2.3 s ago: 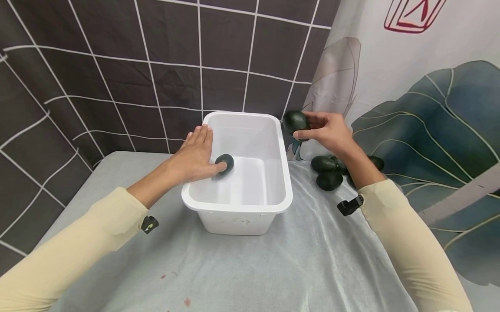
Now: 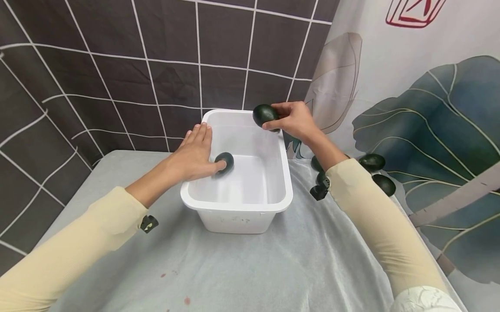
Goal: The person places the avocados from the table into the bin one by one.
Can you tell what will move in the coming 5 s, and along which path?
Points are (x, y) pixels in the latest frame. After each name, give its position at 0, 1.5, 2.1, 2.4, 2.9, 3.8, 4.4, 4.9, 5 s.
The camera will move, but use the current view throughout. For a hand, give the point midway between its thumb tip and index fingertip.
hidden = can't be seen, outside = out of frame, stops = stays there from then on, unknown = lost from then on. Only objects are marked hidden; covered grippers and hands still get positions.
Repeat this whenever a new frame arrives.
dark green avocado: (266, 116) (241, 161) stops
right hand: (270, 115) (282, 119) (286, 123) (288, 124) (291, 128) (297, 133) (300, 137) (304, 140) (304, 140)

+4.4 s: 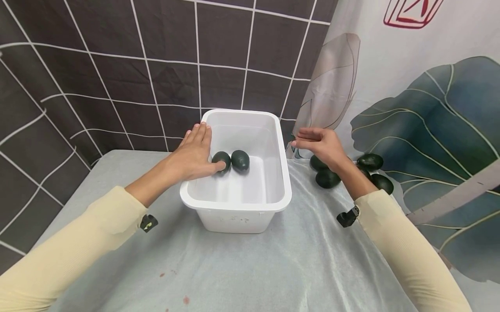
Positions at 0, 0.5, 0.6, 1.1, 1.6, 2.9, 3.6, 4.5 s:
right hand: (299, 136) (303, 140) (303, 140) (308, 143) (314, 146) (327, 154) (334, 160) (340, 170)

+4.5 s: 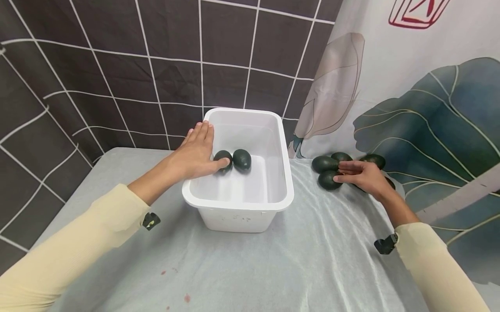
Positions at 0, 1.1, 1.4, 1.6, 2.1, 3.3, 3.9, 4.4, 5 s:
dark green avocado: (330, 179) (334, 182) (334, 182) (333, 182) (331, 180) (320, 161) (313, 149) (313, 141) (311, 131)
right hand: (342, 170) (342, 183) (342, 182) (342, 183) (339, 180) (327, 162) (321, 149) (320, 140) (318, 130)

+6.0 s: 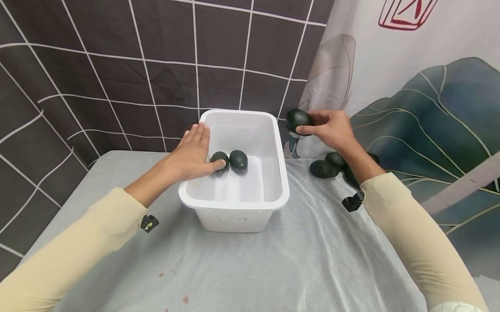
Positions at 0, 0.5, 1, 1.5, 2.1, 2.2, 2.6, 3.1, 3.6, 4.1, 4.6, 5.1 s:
dark green avocado: (299, 121) (291, 113) (283, 112) (274, 111) (264, 117) (262, 118) (258, 121) (255, 150) stops
right hand: (304, 121) (298, 113) (290, 111) (280, 111) (269, 116) (268, 117) (263, 120) (262, 121) (270, 121) (278, 120) (284, 121) (289, 125)

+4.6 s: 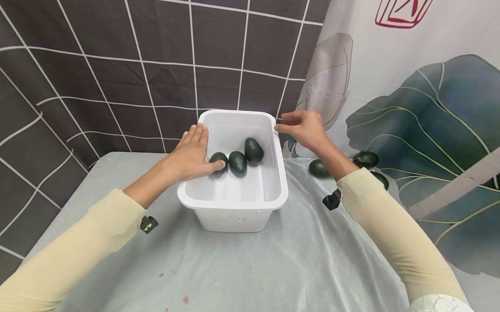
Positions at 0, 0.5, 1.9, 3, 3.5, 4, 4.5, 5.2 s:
right hand: (282, 121) (287, 124) (300, 135) (313, 145) (319, 149) (327, 152) (328, 156) (330, 166)

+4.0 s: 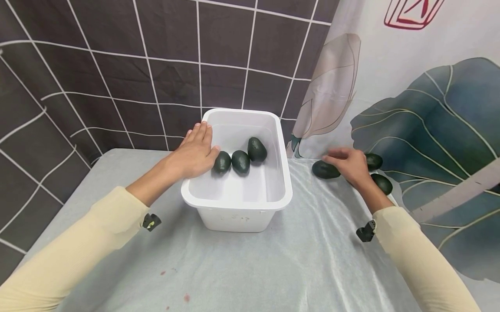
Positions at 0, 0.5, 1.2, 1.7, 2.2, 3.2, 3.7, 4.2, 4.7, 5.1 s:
dark green avocado: (326, 169) (326, 169) (327, 168) (328, 167) (328, 166) (324, 164) (325, 155) (324, 147) (320, 143) (315, 138)
right hand: (330, 153) (332, 158) (333, 167) (335, 170) (335, 169) (332, 164) (332, 155) (331, 147) (328, 143) (324, 139)

